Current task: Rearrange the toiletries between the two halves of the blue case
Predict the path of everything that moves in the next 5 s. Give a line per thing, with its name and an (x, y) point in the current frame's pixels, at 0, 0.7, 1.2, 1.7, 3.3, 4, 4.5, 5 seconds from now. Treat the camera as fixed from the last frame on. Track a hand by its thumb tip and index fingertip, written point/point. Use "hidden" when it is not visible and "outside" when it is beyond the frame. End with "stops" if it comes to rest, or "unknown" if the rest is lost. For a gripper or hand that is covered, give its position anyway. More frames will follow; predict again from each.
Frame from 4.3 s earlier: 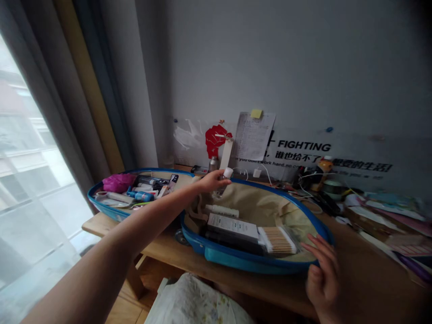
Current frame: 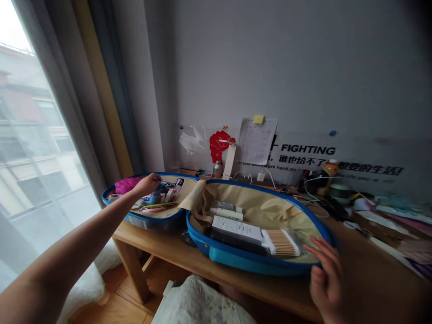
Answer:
blue bottle with dark tip: (155, 195) (159, 188) (229, 182) (271, 220) (258, 220) stops
toothpaste tube: hidden hidden (151, 198) (151, 198) (151, 198) (153, 197) (152, 199) (156, 183)
left hand: (159, 184)/(159, 180) (163, 191)/(160, 188) (221, 190)/(228, 175) (260, 224)/(262, 215) (171, 179)/(168, 178) (156, 200)/(156, 194) (146, 205)/(154, 197) (158, 186)/(158, 184)

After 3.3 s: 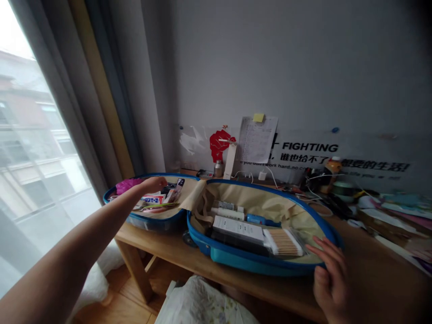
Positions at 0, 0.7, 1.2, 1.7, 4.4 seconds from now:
toothpaste tube: (153, 199) (153, 198) (153, 199) (156, 184) (264, 213)
left hand: (172, 180)/(169, 179) (157, 200)/(157, 195) (147, 206)/(155, 198) (159, 187)/(159, 184) (253, 199)/(250, 193)

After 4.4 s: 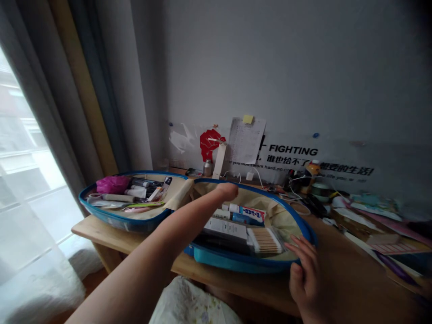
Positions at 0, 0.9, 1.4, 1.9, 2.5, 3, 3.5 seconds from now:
small grey and orange box: hidden hidden (147, 198) (210, 187) (214, 199) stops
left hand: (240, 198)/(237, 193) (157, 197)/(154, 194) (156, 196)/(152, 194) (204, 190)/(204, 182) (213, 199)/(213, 193) (206, 184)/(205, 180) (159, 195)/(153, 196)

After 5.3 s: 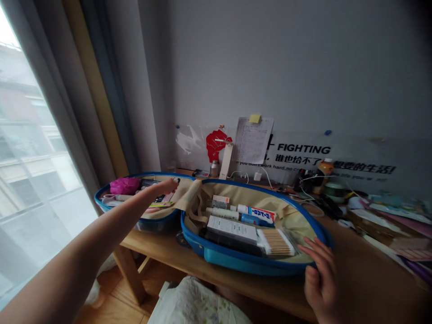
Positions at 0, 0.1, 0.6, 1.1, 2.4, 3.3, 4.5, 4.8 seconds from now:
tiny clear vial: hidden (179, 182) (232, 192) (240, 213) hidden hidden (241, 215) hidden

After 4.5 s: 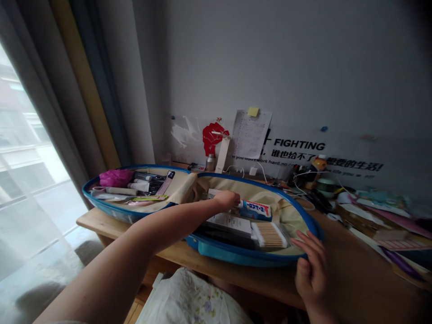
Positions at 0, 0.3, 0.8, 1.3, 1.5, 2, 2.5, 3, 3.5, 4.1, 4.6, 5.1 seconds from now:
tiny clear vial: (236, 209) hidden hidden hidden hidden (235, 207) (236, 207) hidden hidden hidden (228, 202) (228, 202)
left hand: (239, 207)/(237, 202) (240, 209)/(237, 205) (236, 211)/(235, 210) (238, 216)/(235, 213) (238, 216)/(235, 212) (242, 202)/(238, 199) (242, 202)/(238, 201) (240, 215)/(238, 212) (238, 215)/(236, 211) (234, 214)/(235, 212) (229, 183)/(232, 180) (148, 182)/(145, 183)

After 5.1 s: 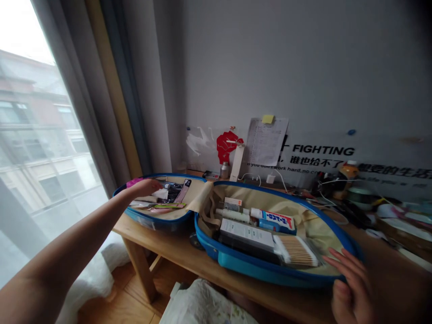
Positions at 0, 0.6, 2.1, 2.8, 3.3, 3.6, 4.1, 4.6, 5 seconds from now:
pink and green flat packet: (168, 206) (170, 206) (242, 227) stops
pink and green flat packet: (161, 211) (161, 211) (161, 211) (161, 211) (161, 211) (166, 209) (178, 190) (245, 221) (249, 230)
left hand: (167, 190)/(164, 190) (170, 205)/(165, 205) (228, 228)/(235, 223) (229, 211)/(233, 204) (178, 201)/(175, 200) (171, 208)/(170, 204) (183, 193)/(176, 195) (235, 223)/(238, 216) (234, 234)/(238, 227)

